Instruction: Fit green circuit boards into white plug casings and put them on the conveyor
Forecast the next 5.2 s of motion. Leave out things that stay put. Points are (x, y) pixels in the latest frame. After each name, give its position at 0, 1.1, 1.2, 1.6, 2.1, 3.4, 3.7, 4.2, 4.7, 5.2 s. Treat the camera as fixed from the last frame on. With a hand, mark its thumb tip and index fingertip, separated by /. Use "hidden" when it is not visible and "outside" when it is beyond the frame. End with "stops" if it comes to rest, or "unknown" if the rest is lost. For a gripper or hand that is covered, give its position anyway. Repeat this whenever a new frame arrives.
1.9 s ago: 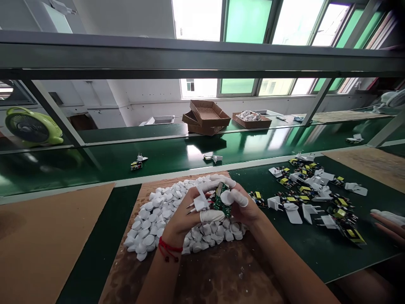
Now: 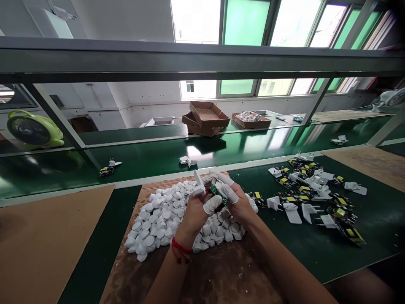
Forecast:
green circuit board with white plug: (209, 188) (208, 191) (206, 185) (175, 174) (188, 175) (229, 215) (230, 223) (233, 235) (232, 228) (230, 225)
small white plastic cap: hidden hidden hidden hidden hidden (232, 204) (235, 210) (234, 213) (233, 216) (232, 216)
left hand: (226, 198)/(221, 176) (229, 200)/(221, 176) (225, 194)/(216, 176) (196, 177)/(186, 169) (205, 181)/(197, 172) (230, 234)/(217, 171) (232, 247)/(224, 175) (229, 261)/(231, 179) (226, 260)/(227, 178) (226, 253)/(223, 171)
right hand: (221, 184)/(209, 174) (217, 188)/(207, 172) (216, 184)/(206, 174) (220, 205)/(219, 210) (232, 222)/(227, 220) (237, 209)/(229, 201) (238, 213)/(225, 207) (244, 229)/(230, 222) (242, 230)/(223, 217) (242, 223)/(222, 216)

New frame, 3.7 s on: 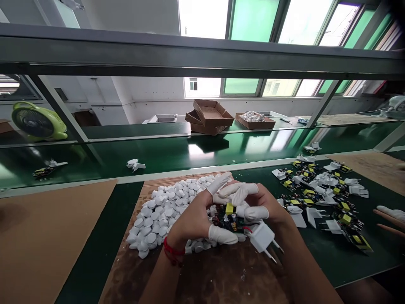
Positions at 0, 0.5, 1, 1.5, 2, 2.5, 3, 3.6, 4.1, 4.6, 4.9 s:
green circuit board with white plug: (238, 224) (241, 237) (241, 230) (240, 226) (237, 222) (234, 209) (233, 204) (165, 170) (183, 164) stops
small white plastic cap: (241, 210) (240, 213) (239, 216) (239, 216) (235, 214) (230, 200) (232, 197) hidden hidden hidden hidden
left hand: (237, 249)/(230, 175) (235, 263)/(237, 179) (231, 261)/(232, 177) (233, 255)/(229, 170) (228, 245)/(221, 169) (233, 232)/(219, 168) (237, 220)/(231, 177) (169, 173)/(166, 166) (169, 167)/(173, 160) (186, 172)/(186, 163) (189, 174)/(187, 164)
right hand: (244, 214)/(230, 207) (251, 231)/(235, 223) (249, 232)/(229, 217) (249, 225)/(228, 216) (242, 217)/(221, 217) (235, 196)/(227, 188) (231, 182)/(230, 197) (235, 172)/(225, 180) (232, 175)/(225, 179) (254, 189)/(249, 189) (250, 187)/(245, 184)

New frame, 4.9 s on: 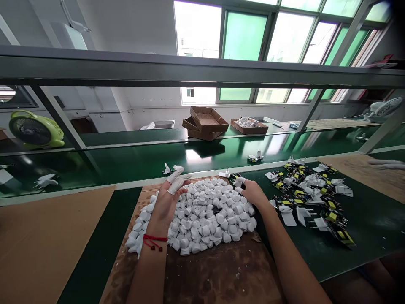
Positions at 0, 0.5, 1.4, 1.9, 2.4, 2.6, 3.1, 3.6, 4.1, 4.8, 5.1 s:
green circuit board with white plug: (241, 183) (243, 182) (217, 201) (220, 204) (190, 180) (192, 181) (192, 181) (192, 182) (192, 183) (196, 184) (201, 188)
left hand: (186, 178)/(184, 169) (194, 183)/(193, 172) (213, 195)/(214, 197) (221, 210)/(224, 198) (185, 179)/(190, 181) (187, 180)/(191, 182) (187, 180)/(192, 182) (186, 181)/(192, 180) (185, 181)/(192, 182) (199, 183)/(198, 183) (210, 194)/(207, 182)
right hand: (245, 190)/(240, 187) (243, 180)/(240, 179) (224, 181)/(218, 178) (223, 180)/(223, 182) (203, 229)/(204, 229) (208, 231)/(208, 234) (215, 234)/(215, 236) (212, 233)/(213, 238) (214, 232)/(212, 236) (217, 187)/(215, 183) (218, 188)/(215, 183)

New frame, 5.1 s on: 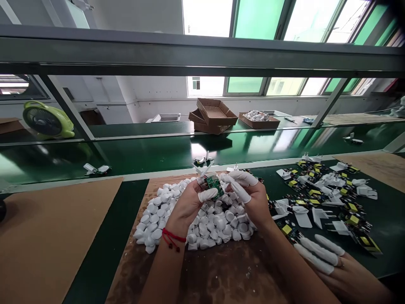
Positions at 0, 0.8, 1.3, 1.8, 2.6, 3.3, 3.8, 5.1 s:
green circuit board with white plug: (211, 183) (210, 187) (216, 194) (216, 200) (213, 209) (218, 194) (220, 198) (213, 192)
small white plastic cap: hidden hidden hidden (227, 208) (228, 204) (229, 201) (233, 204) (226, 194)
left hand: (221, 190)/(217, 177) (227, 206)/(219, 172) (225, 221)/(223, 179) (222, 231)/(224, 178) (215, 236)/(227, 202) (232, 214)/(240, 197) (235, 220)/(244, 192) (241, 211)/(235, 178)
right hand: (229, 184)/(227, 178) (220, 192)/(220, 171) (225, 202)/(217, 172) (230, 213)/(210, 187) (222, 224)/(203, 203) (228, 192)/(211, 191) (233, 196)/(216, 175) (230, 197)/(221, 164)

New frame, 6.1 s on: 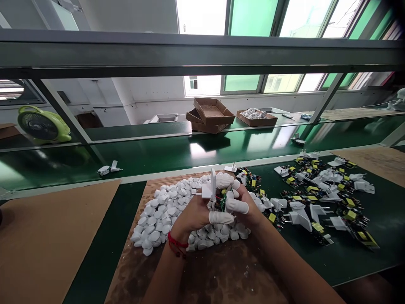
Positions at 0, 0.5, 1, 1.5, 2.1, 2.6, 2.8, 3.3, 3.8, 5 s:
green circuit board with white plug: (217, 197) (211, 192) (178, 174) (193, 185) (208, 183) (223, 210) (224, 208) (225, 217) (224, 225) (223, 213)
small white plastic cap: (230, 197) (221, 199) (184, 177) (203, 191) hidden hidden hidden hidden hidden hidden
small white plastic cap: hidden hidden hidden hidden hidden hidden hidden (230, 203) (229, 214) hidden
left hand: (239, 221)/(236, 184) (224, 219)/(224, 188) (183, 174)/(186, 163) (200, 196)/(200, 177) (218, 210)/(217, 173) (223, 235)/(228, 180) (224, 233)/(225, 175) (221, 244)/(227, 177) (219, 250)/(228, 179) (225, 244)/(234, 181)
right hand: (224, 203)/(214, 182) (222, 193)/(211, 190) (222, 228)/(209, 223) (212, 211)/(210, 207) (219, 214)/(216, 216) (220, 198)/(219, 202) (240, 176)/(239, 175) (234, 209)/(231, 201) (236, 222)/(224, 212) (227, 211)/(227, 217)

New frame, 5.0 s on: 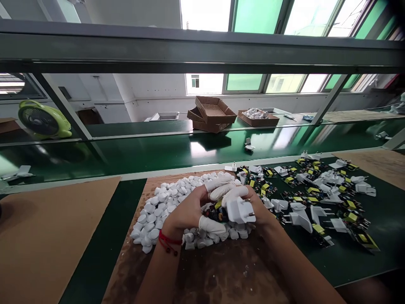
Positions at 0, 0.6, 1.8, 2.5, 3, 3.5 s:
left hand: (226, 244)/(236, 180) (225, 241)/(232, 175) (225, 239)/(226, 171) (232, 225)/(226, 170) (229, 228)/(215, 165) (226, 229)/(215, 164)
right hand: (229, 210)/(229, 216) (226, 212)/(218, 207) (229, 197)/(218, 188) (232, 187)/(226, 197) (233, 194)/(221, 185) (238, 208)/(229, 202)

